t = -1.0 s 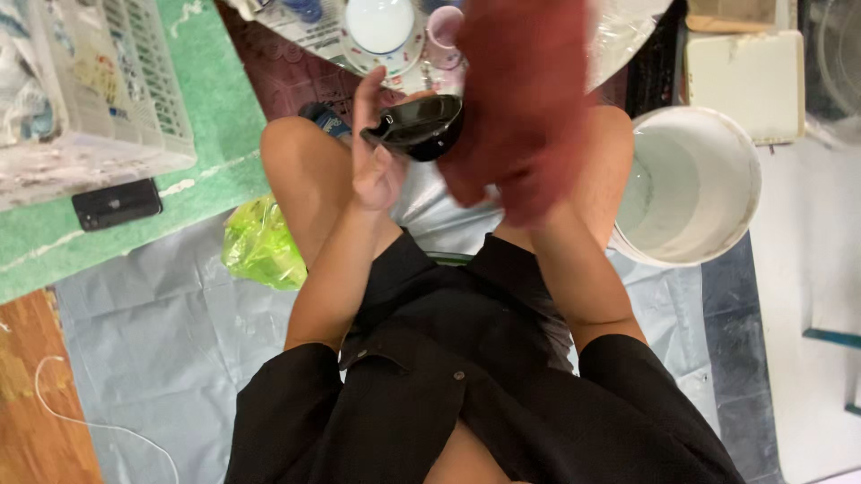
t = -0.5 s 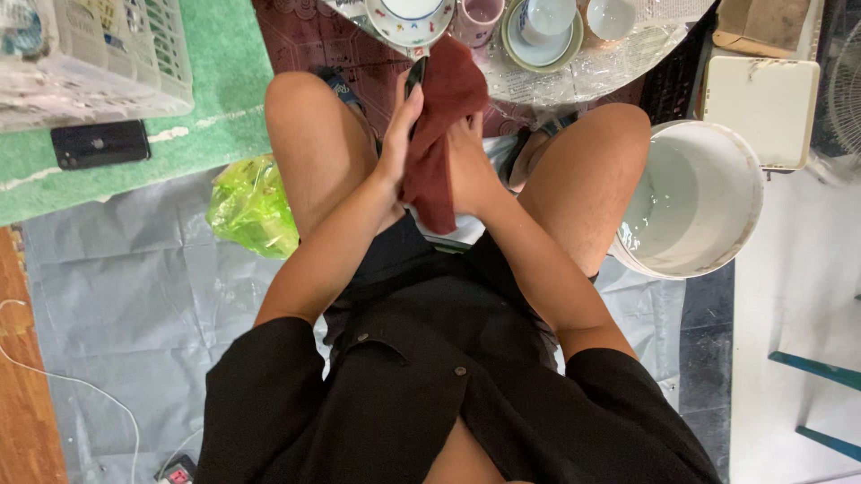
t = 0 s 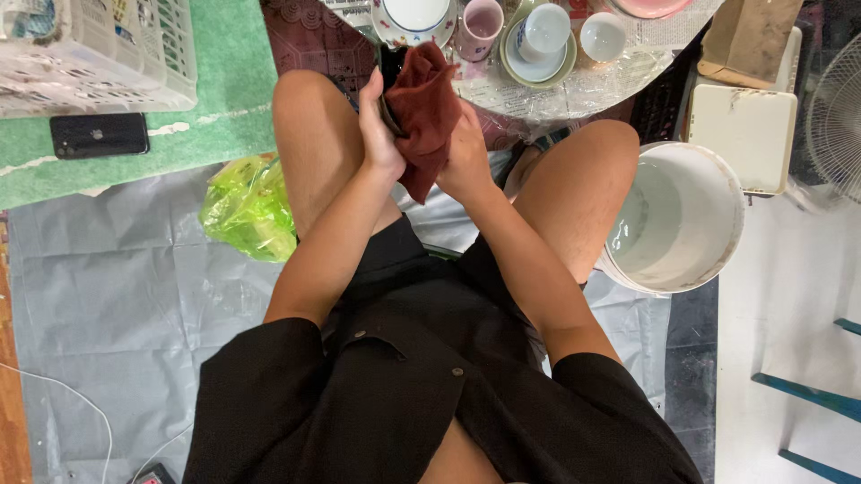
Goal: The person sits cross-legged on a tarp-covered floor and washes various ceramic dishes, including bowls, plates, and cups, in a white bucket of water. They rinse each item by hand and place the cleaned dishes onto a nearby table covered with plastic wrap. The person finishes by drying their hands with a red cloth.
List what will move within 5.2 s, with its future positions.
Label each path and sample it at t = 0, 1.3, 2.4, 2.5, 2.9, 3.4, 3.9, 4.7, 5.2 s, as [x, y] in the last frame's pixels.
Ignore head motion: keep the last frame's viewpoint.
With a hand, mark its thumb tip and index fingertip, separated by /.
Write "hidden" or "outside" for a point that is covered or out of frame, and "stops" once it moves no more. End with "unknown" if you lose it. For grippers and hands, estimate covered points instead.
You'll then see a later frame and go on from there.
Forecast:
glossy black dish: [390, 97] [399, 94] [461, 131] [459, 118] [433, 74] [447, 97] [447, 101] [427, 65] [429, 75]
dark red cloth: [424, 113] [432, 125] [497, 105] [495, 112] [469, 114] [480, 116] [566, 94] [412, 132] [427, 134]
left hand: [372, 76]/[423, 63] [395, 94]/[412, 66] [462, 110]/[466, 77] [454, 97]/[455, 67] [420, 63]/[410, 34] [463, 128]/[443, 37] [412, 83]/[451, 77] [428, 79]/[459, 56] [414, 72]/[463, 61]
right hand: [405, 149]/[410, 116] [430, 121]/[427, 96] [495, 77]/[478, 49] [487, 88]/[475, 52] [447, 125]/[443, 102] [471, 98]/[474, 84] [500, 108]/[538, 59] [432, 156]/[443, 85] [449, 146]/[445, 128]

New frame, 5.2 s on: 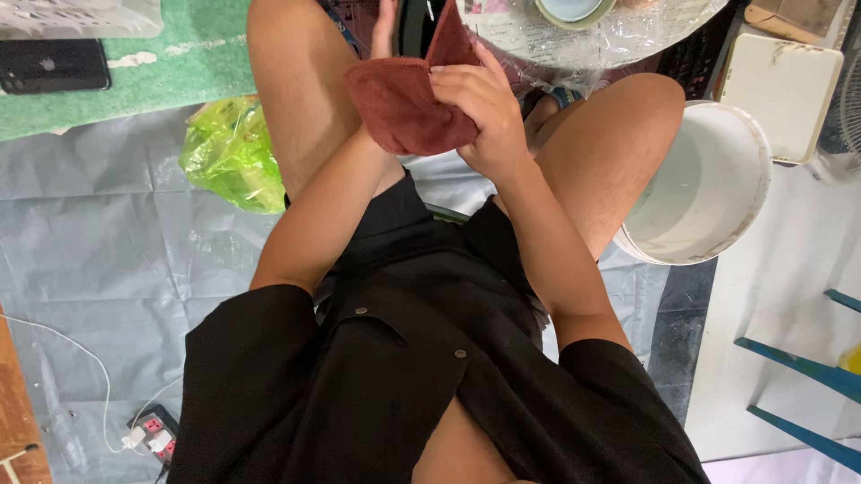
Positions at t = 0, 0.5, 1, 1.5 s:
dark red cloth: [414, 97] [412, 112] [464, 95] [429, 86]
left hand: [400, 22]/[458, 10] [391, 14]/[455, 14] [394, 29]/[445, 9] [426, 87]/[454, 29]
right hand: [439, 112]/[435, 91] [428, 105]/[429, 81] [469, 98]/[495, 56] [425, 113]/[416, 77]

